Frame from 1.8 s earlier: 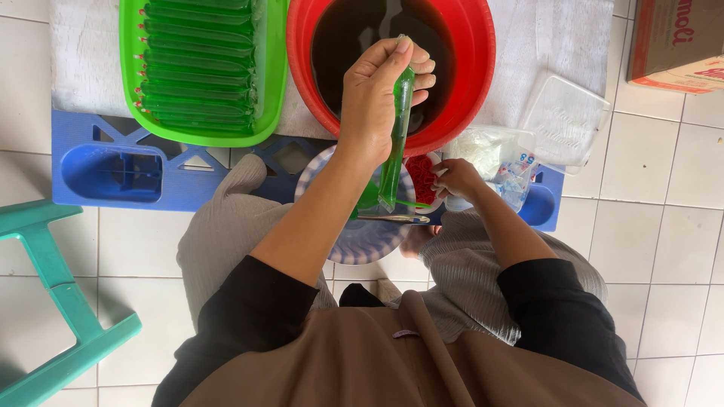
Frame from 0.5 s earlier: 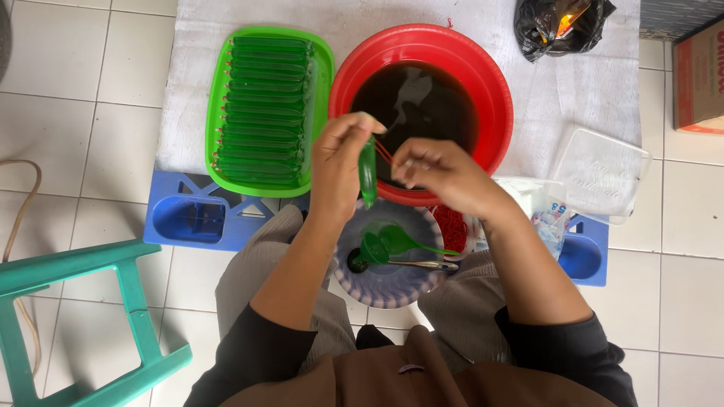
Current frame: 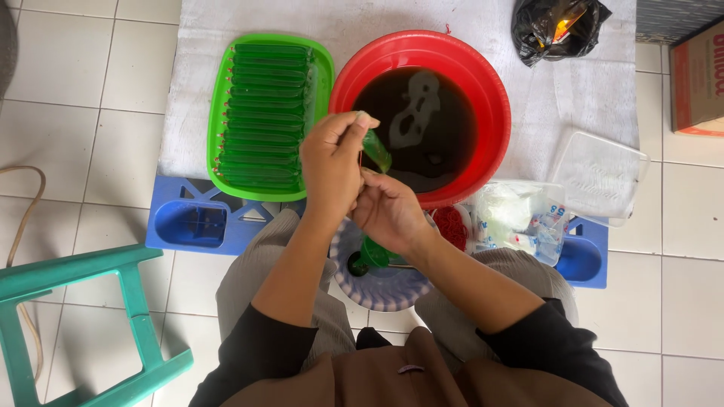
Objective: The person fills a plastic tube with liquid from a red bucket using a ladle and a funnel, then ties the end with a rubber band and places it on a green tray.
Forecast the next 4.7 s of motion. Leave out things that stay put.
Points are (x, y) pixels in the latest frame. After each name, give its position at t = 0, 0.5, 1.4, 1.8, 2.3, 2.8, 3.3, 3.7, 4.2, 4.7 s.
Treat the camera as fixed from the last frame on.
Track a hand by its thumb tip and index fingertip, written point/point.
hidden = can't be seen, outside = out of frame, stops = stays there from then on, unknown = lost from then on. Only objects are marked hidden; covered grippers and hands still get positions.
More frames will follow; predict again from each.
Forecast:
plastic tube of green liquid: (377, 150) (383, 231) (388, 55) (485, 86) (382, 231) (392, 62) (473, 79) (397, 200) hidden hidden
red rubber band: (397, 155) (422, 154) hidden hidden hidden hidden hidden (414, 172) hidden hidden
left hand: (369, 121)/(379, 123) (389, 163)/(398, 179) (395, 147)/(400, 164) (413, 163)/(411, 183) (413, 169)/(415, 189) (406, 156)/(410, 175) (402, 157)/(408, 171) (399, 157)/(407, 161) (383, 151)/(387, 163) (385, 156)/(387, 166)
right hand: (370, 170)/(363, 184) (467, 150)/(457, 160) (403, 175)/(409, 181) (402, 179)/(403, 186) (445, 140)/(451, 156) (433, 161)/(435, 170) (411, 175)/(410, 191) (439, 161)/(435, 172) (388, 170)/(383, 163) (396, 169)/(388, 177)

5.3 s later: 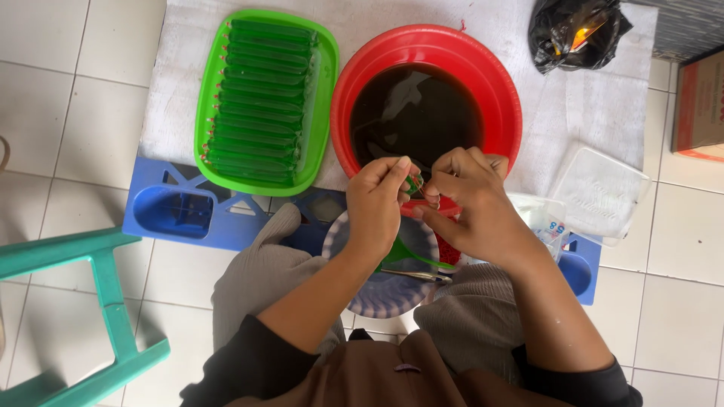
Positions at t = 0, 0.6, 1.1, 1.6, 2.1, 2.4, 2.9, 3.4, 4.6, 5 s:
plastic tube of green liquid: (412, 187) (418, 185) (419, 175) hidden hidden hidden (419, 185) (438, 182) (431, 183) (428, 181)
left hand: (408, 160)/(418, 169) (416, 159)/(424, 168) (414, 157)/(420, 155) (428, 169)/(428, 169) (429, 166)/(427, 166) (429, 165)/(428, 163) (435, 176)/(430, 176) (449, 191)/(455, 161) (447, 179)/(443, 163) (445, 177)/(442, 164)
right hand: (417, 212)/(437, 211) (413, 207)/(426, 207) (446, 167)/(428, 158) (427, 178)/(429, 174) (429, 172)/(438, 176) (431, 175)/(440, 178) (440, 175)/(445, 179) (440, 172)/(452, 170) (441, 169)/(442, 169) (441, 167)/(443, 167)

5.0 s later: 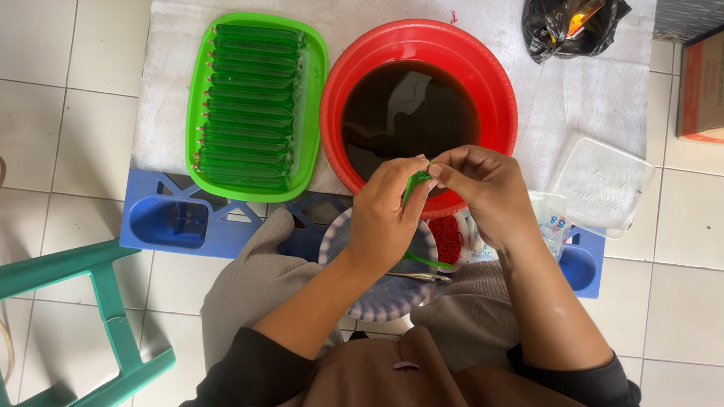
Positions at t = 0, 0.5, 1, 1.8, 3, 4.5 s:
plastic tube of green liquid: (415, 184) (424, 185) (425, 182) (426, 210) (428, 210) (242, 173)
red rubber band: hidden hidden hidden (434, 158) (419, 149) (198, 165)
left hand: (432, 180)/(428, 166) (439, 185)/(435, 166) (437, 183)/(437, 168) (437, 182)/(434, 156) (427, 165)/(419, 151) (243, 160)/(237, 177)
right hand: (429, 169)/(431, 168) (435, 169)/(437, 170) (437, 164)/(435, 169) (437, 162)/(439, 163) (429, 164)/(437, 146) (395, 161)/(401, 147)

